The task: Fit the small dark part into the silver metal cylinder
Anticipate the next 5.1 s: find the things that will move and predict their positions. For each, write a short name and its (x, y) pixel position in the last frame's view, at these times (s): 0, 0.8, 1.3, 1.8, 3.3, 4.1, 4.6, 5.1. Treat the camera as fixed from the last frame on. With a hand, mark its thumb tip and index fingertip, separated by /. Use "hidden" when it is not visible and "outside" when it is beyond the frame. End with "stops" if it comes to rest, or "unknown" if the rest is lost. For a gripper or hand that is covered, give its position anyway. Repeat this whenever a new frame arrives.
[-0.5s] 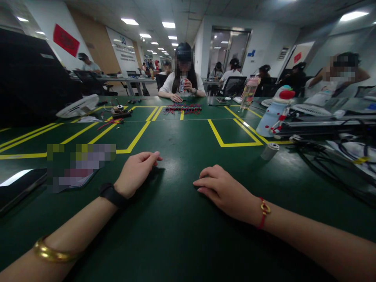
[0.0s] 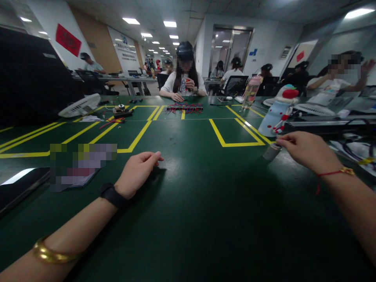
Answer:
silver metal cylinder: (271, 152) (271, 152) (270, 153) (240, 153) (253, 150) (270, 151) stops
left hand: (161, 153)/(163, 160) (162, 155)/(164, 161) (162, 155)/(164, 161) (163, 155)/(164, 161) (176, 163)/(177, 163) (165, 159)/(163, 162) stops
right hand: (278, 139)/(278, 142) (274, 144)/(279, 145) (269, 151)/(279, 145) (245, 154)/(247, 145) (248, 151)/(257, 143) (235, 156)/(229, 153) (276, 142)/(274, 139) (273, 143)/(275, 135)

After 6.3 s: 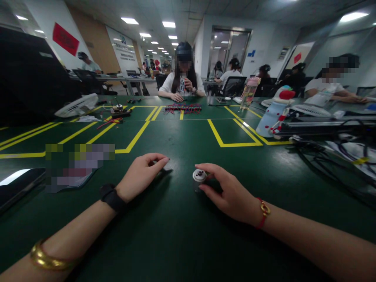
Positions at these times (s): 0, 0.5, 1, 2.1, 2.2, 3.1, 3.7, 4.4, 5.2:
silver metal cylinder: (199, 179) (204, 174) (220, 164) (271, 152) (271, 152) (271, 152) (202, 177) (203, 177) (280, 148)
small dark ring-shaped part: (200, 174) (195, 169) (194, 183) hidden hidden hidden (206, 171) (195, 171) (195, 184)
left hand: (170, 159)/(171, 161) (195, 170)/(195, 168) (185, 172)/(185, 165) (150, 148)/(154, 156) (150, 149)/(154, 157) (150, 149)/(155, 157) (166, 155)/(168, 162) (194, 172)/(196, 172) (150, 150)/(153, 155)
right hand: (204, 190)/(197, 168) (205, 183)/(205, 160) (220, 168)/(218, 154) (270, 139)/(266, 136) (278, 141)/(276, 139) (272, 146)/(279, 141) (210, 182)/(206, 170) (204, 187)/(202, 166) (271, 146)/(283, 141)

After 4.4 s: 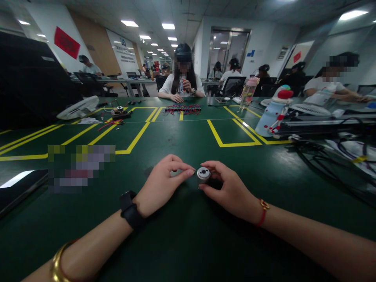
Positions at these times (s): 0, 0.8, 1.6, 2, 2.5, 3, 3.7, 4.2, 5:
silver metal cylinder: (203, 176) (279, 148) (278, 149) (277, 150) (277, 150) (277, 150) (277, 150) (279, 146) (202, 178)
small dark ring-shaped part: (194, 171) (195, 184) hidden hidden hidden hidden hidden hidden hidden
left hand: (194, 171)/(196, 172) (151, 151)/(154, 155) (154, 153)/(156, 157) (154, 153)/(157, 157) (154, 154)/(157, 157) (155, 154)/(157, 158) (154, 154)/(157, 158) (155, 154)/(157, 158) (197, 172)/(203, 167)
right hand: (204, 187)/(201, 166) (271, 146)/(282, 141) (258, 139)/(256, 137) (278, 141)/(278, 142) (282, 140)/(282, 141) (281, 141)/(283, 141) (284, 143)/(287, 144) (271, 147)/(283, 141) (201, 191)/(202, 163)

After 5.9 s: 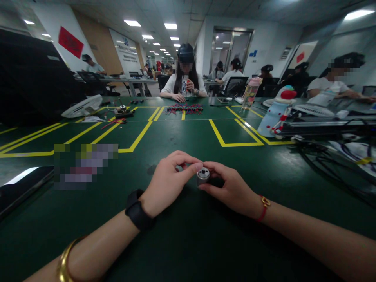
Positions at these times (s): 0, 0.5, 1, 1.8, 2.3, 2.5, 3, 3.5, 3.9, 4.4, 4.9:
silver metal cylinder: (203, 177) (207, 175) (271, 146) (271, 149) (271, 149) (271, 149) (271, 149) (271, 149) (271, 150) (210, 168) (198, 180)
small dark ring-shaped part: hidden (200, 183) (198, 183) hidden hidden hidden hidden hidden hidden hidden (198, 175)
left hand: (200, 164)/(201, 165) (199, 180)/(198, 175) (153, 150)/(155, 155) (155, 152)/(157, 157) (156, 152)/(158, 158) (155, 152)/(157, 158) (156, 152)/(158, 158) (156, 152)/(157, 158) (156, 153)/(158, 158) (156, 152)/(158, 158) (194, 172)/(199, 168)
right hand: (203, 188)/(198, 166) (207, 183)/(204, 165) (263, 146)/(275, 136) (269, 134)/(264, 128) (277, 135)/(272, 129) (277, 135)/(272, 130) (276, 141)/(274, 132) (277, 142)/(276, 134) (275, 144)/(277, 134) (217, 170)/(211, 156) (200, 191)/(199, 164)

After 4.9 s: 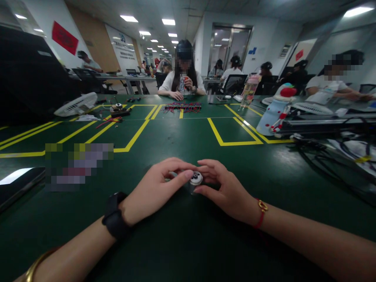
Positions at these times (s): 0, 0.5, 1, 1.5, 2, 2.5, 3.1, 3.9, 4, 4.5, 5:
silver metal cylinder: (196, 181) (201, 178) (221, 165) (265, 148) (265, 148) (265, 148) (265, 148) (195, 180) (195, 179) (197, 180) (199, 177)
small dark ring-shaped part: (196, 175) (191, 176) (191, 185) (191, 185) hidden hidden hidden (196, 173) (197, 173) (195, 179) (194, 185)
left hand: (191, 173)/(196, 168) (192, 176)/(191, 176) (185, 179)/(183, 167) (154, 152)/(155, 155) (154, 153)/(156, 156) (154, 153)/(156, 156) (154, 154)/(155, 157) (155, 153)/(157, 157) (158, 153)/(159, 158) (198, 170)/(200, 172) (196, 187)/(195, 185)
right hand: (198, 193)/(196, 164) (201, 188)/(200, 172) (219, 167)/(223, 156) (247, 147)/(259, 134) (219, 168)/(209, 164) (270, 139)/(269, 141) (270, 143)/(269, 142) (199, 188)/(194, 172) (198, 189)/(192, 173) (197, 192)/(193, 172) (200, 190)/(196, 171)

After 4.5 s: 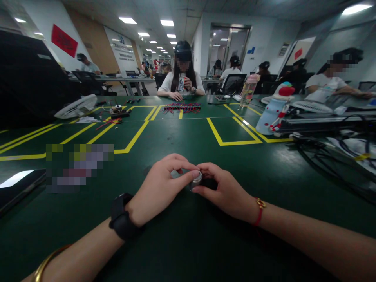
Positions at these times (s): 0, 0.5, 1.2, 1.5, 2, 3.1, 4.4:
silver metal cylinder: (196, 179) (199, 176) (252, 155) (267, 149) (267, 149) (267, 149) (218, 160)
left hand: (197, 170)/(199, 171) (196, 186)/(195, 185) (151, 146)/(155, 153) (153, 149)/(157, 154) stops
right hand: (196, 191)/(193, 172) (199, 189)/(196, 171) (245, 148)/(254, 136) (200, 196)/(184, 194) (270, 138)/(266, 138) (272, 140)/(271, 137) (224, 162)/(223, 151)

